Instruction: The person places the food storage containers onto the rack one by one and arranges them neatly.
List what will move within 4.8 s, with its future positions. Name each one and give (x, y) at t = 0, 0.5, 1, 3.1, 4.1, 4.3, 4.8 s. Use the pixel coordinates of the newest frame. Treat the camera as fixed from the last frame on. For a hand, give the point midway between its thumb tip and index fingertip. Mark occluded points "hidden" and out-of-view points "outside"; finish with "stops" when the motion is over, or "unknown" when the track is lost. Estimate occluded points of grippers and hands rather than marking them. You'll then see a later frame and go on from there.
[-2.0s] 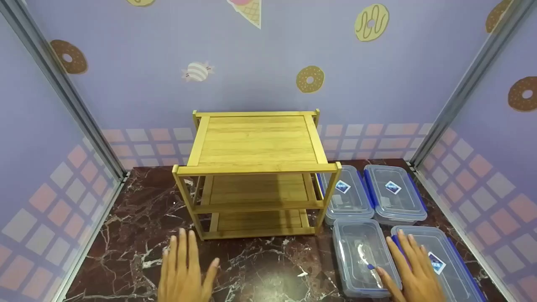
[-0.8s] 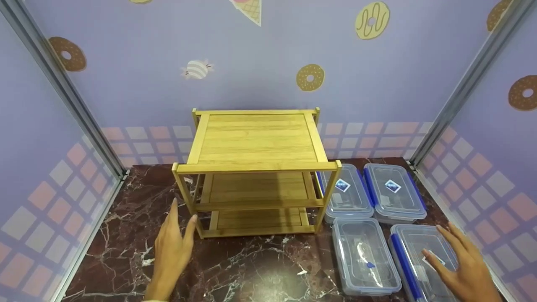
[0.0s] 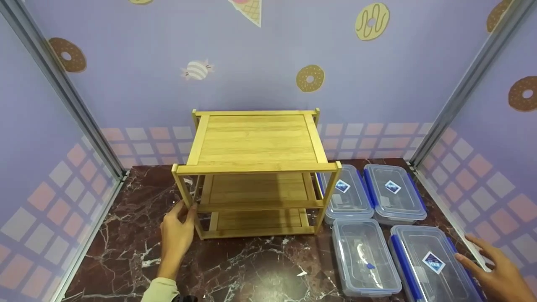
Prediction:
large clear container with blue clips and sticker: (433, 265) (433, 265) (434, 265) hidden (422, 189) (415, 171) (379, 135)
right hand: (459, 242) (457, 253) (452, 255) unknown

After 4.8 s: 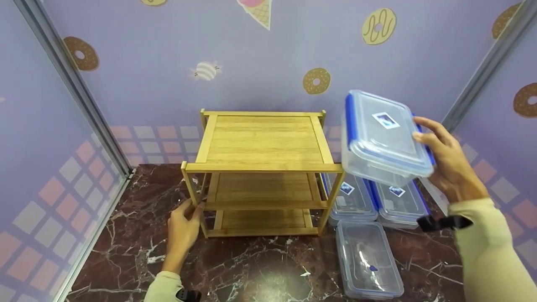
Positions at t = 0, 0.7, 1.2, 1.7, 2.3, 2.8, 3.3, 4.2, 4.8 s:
large clear container with blue clips and sticker: (386, 137) (311, 115) (269, 115) (250, 119) (241, 122) stops
right hand: (410, 125) (333, 98) (292, 98) (273, 99) (265, 101) (268, 102) (271, 105) (329, 131) (391, 182)

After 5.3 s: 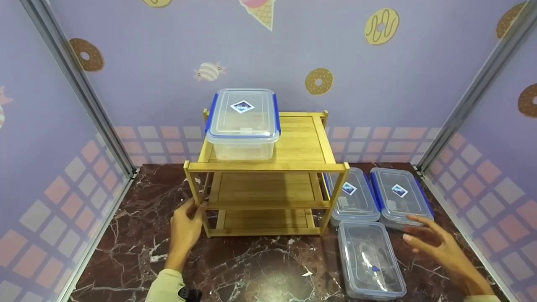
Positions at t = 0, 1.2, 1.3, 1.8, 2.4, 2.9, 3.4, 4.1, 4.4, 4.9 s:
clear container with small blue vent: (370, 259) (366, 259) (367, 260) (365, 259) (376, 258) (392, 239) (408, 209) (398, 149) (379, 130) (343, 120)
right hand: (405, 223) (383, 249) (383, 249) (382, 252) (395, 250) (419, 235) (441, 207) (428, 141) (407, 119) (366, 105)

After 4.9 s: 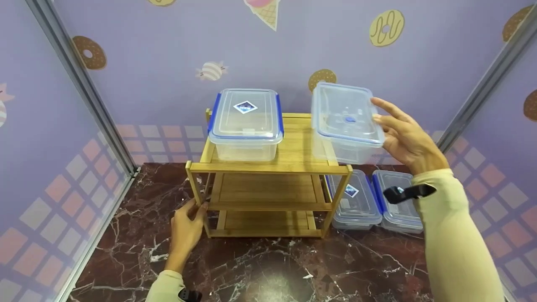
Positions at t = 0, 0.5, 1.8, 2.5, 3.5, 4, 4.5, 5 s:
clear container with small blue vent: (347, 122) (325, 123) (314, 124) stops
right hand: (370, 107) (346, 106) (335, 107) (362, 122) (372, 190) (376, 196) (378, 197) (368, 197)

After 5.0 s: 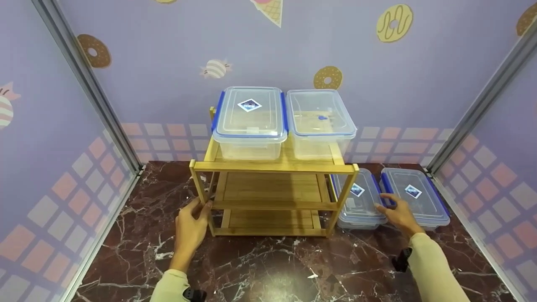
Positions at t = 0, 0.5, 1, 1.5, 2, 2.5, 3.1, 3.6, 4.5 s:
clear container with blue clips and sticker: (359, 198) (359, 201) (358, 203) (363, 204) (376, 201) (392, 214) (401, 241) (390, 258) (333, 256)
right hand: (374, 197) (372, 201) (372, 203) (380, 204) (396, 203) (415, 221) (429, 249) (419, 269) (364, 259)

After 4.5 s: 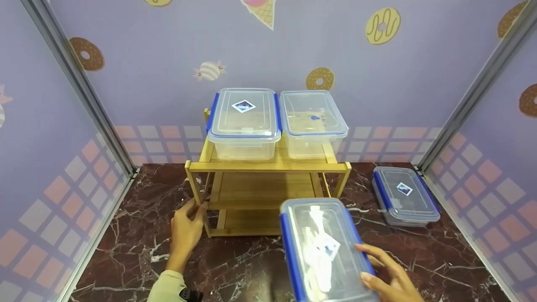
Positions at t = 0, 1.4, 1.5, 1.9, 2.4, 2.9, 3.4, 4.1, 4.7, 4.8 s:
clear container with blue clips and sticker: (327, 252) (251, 205) (250, 201) (251, 197) (249, 189) (247, 187) (242, 185) stops
right hand: (357, 255) (273, 195) (272, 192) (268, 197) (264, 196) (258, 197) (253, 198) (321, 208) (419, 194) (425, 196)

